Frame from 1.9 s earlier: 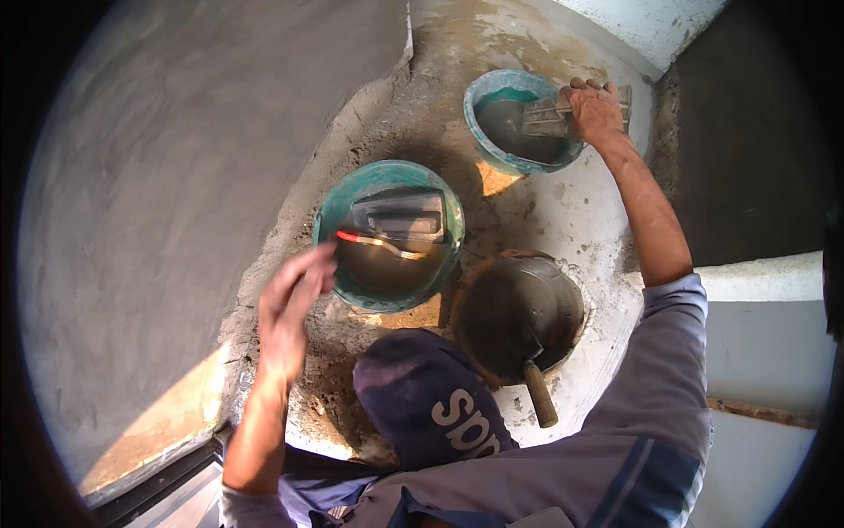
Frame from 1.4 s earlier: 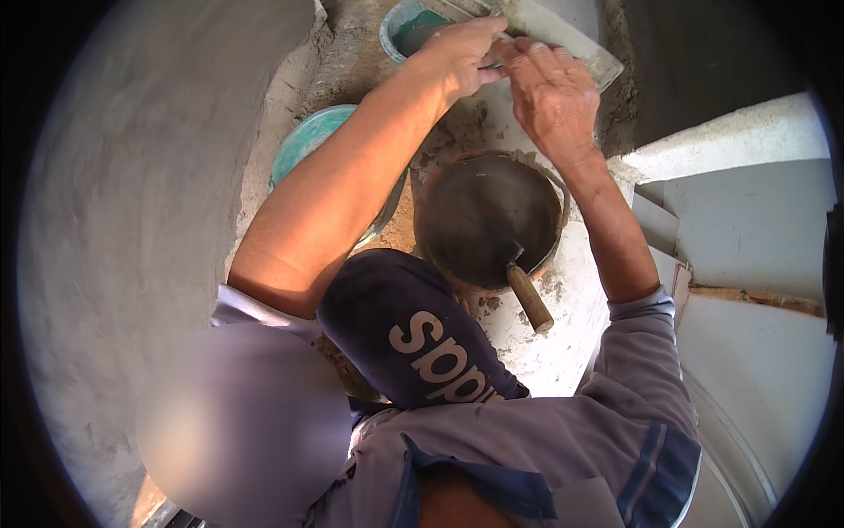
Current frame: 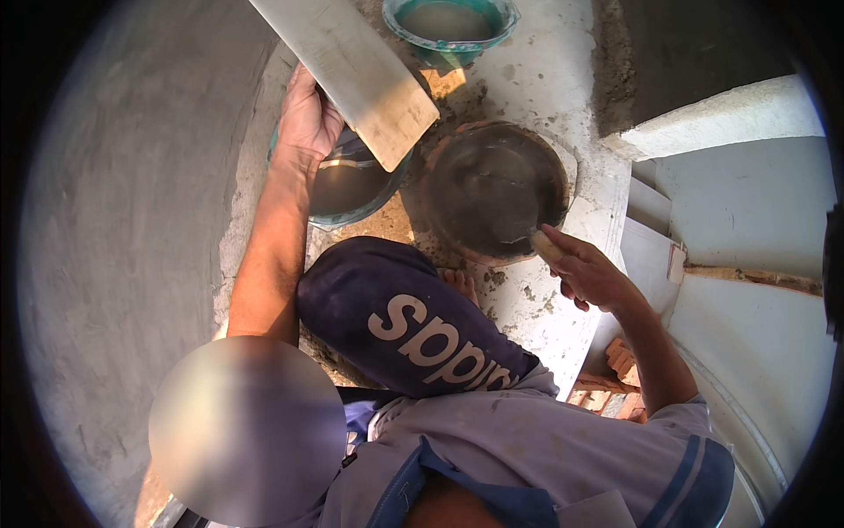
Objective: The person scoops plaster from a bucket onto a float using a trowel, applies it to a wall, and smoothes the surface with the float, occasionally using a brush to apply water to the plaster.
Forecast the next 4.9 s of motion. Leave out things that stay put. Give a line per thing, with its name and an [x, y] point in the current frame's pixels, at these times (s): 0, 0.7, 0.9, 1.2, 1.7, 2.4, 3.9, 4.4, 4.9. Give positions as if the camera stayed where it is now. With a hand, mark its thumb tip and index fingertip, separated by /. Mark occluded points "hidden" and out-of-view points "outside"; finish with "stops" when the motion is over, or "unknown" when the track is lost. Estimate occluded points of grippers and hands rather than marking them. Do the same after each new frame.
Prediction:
large white plastering float: [346, 59] [424, 52] [439, 64] [398, 81] [387, 98] [446, 109] [180, 193] [254, 377] [264, 381]
wooden-handled steel trowel: [525, 227] [507, 229] [506, 231] [494, 237] [510, 225] [540, 149] hidden hidden hidden
left hand: [314, 57]/[334, 46] [399, 25]/[402, 21] [411, 28]/[425, 25] [371, 57]/[394, 55] [366, 101]/[392, 105] [421, 132]/[451, 141] [181, 227]/[198, 190] [259, 392]/[246, 370] [268, 397]/[252, 381]
right hand: [554, 260]/[544, 228] [521, 263]/[520, 236] [521, 274]/[520, 242] [512, 279]/[512, 245] [546, 299]/[542, 250] [573, 240]/[587, 210] [590, 198]/[581, 182] [321, 271]/[288, 263] [344, 295]/[314, 276]

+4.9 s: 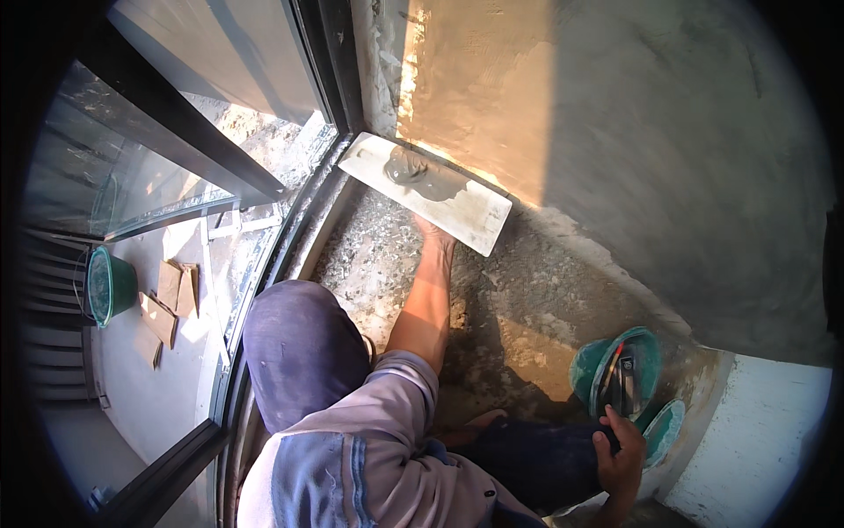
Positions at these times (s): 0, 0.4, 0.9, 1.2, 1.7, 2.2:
large white plastering float: [427, 190] [445, 173] [464, 153] [476, 123] outside [454, 172]
left hand: [407, 186]/[429, 169] [432, 171]/[452, 162] [456, 147]/[469, 160] [467, 117]/[482, 136] outside/[613, 11] [449, 169]/[473, 162]
right hand: [598, 437]/[610, 411] [591, 420]/[603, 391] [581, 401]/[589, 370] [585, 398]/[593, 367] [584, 393]/[593, 362] [484, 234]/[472, 194]

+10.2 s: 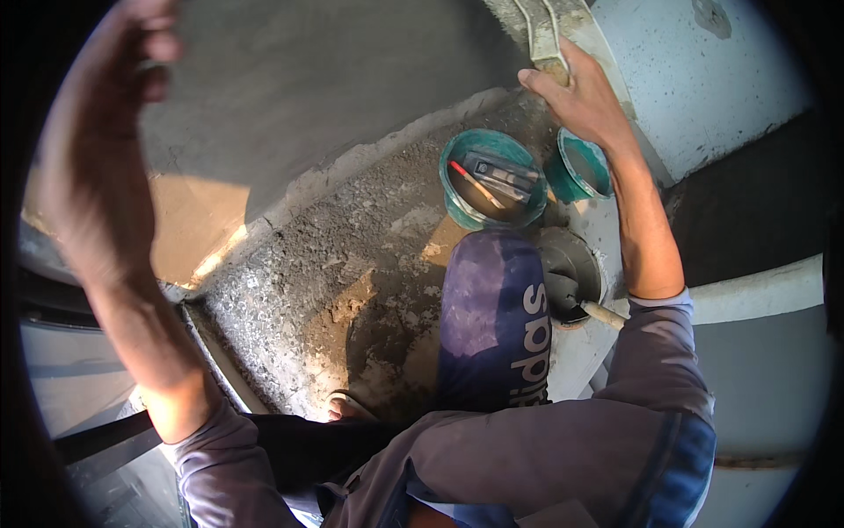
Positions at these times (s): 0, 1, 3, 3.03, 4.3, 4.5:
large white plastering float: [554, 40] [587, 185] [627, 245] [635, 239] [602, 158] [602, 158]
wooden-handled steel trowel: [578, 301] [572, 299] [596, 317] [599, 312] hidden hidden
black rubber float: [501, 176] [501, 176] [501, 176] [501, 176] [494, 174] [534, 176]
left hand: [281, 21]/[307, 13] [517, 153]/[533, 170] [561, 229]/[570, 242] [572, 224]/[579, 238] [428, 310]/[416, 289] [365, 331]/[349, 289]
right hand: [519, 75]/[530, 53] [569, 336]/[576, 322] [583, 359]/[594, 351] [586, 357]/[597, 349] [510, 182]/[491, 163] [537, 168]/[522, 144]

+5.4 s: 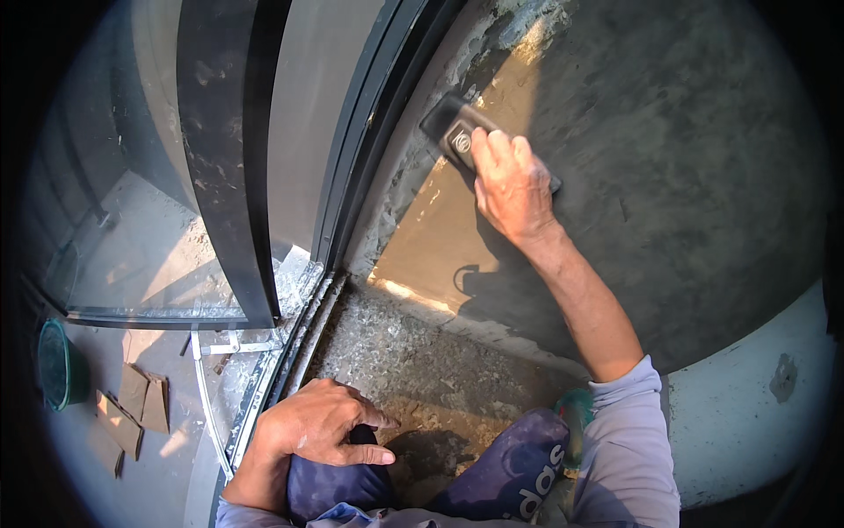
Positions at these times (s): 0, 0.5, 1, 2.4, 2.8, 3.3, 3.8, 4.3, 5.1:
black rubber float: [488, 148] [498, 125] [533, 118] [432, 245] [435, 182] [409, 268] [569, 364] [564, 441] [581, 441]
left hand: [395, 466]/[386, 426] [398, 467]/[385, 428] [402, 474]/[394, 429] [395, 487]/[389, 434] [387, 486]/[387, 430] [378, 485]/[378, 430] [382, 476]/[394, 427] [440, 444]/[396, 416] [396, 476]/[408, 433]
right hand: [490, 176]/[485, 145] [502, 167]/[502, 129] [534, 156]/[535, 115] [434, 258]/[426, 230] [447, 207]/[440, 168] [419, 280]/[403, 258] [574, 367]/[573, 343] [558, 429]/[563, 423] [591, 441]/[598, 428]

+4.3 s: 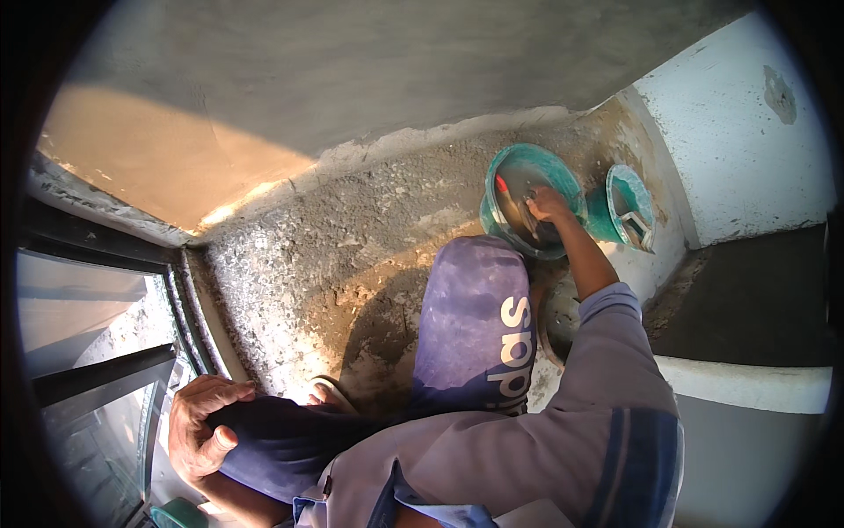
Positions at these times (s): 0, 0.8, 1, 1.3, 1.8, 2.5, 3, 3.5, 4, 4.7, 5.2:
black rubber float: [538, 215] [558, 209] [546, 175] [291, 73] hidden hidden hidden hidden hidden [109, 122] [102, 145]
left hand: [237, 445]/[243, 390] [254, 478]/[252, 411] [256, 482]/[253, 417] [264, 460]/[271, 396] [244, 462]/[256, 406] [209, 475]/[234, 411] [216, 464]/[238, 403] [229, 468]/[241, 407] [250, 473]/[254, 410] [261, 476]/[251, 409] [253, 487]/[242, 421]
right hand: [527, 200]/[530, 189] [570, 204]/[571, 182] [546, 173]/[559, 152] [321, 91]/[288, 44] unknown

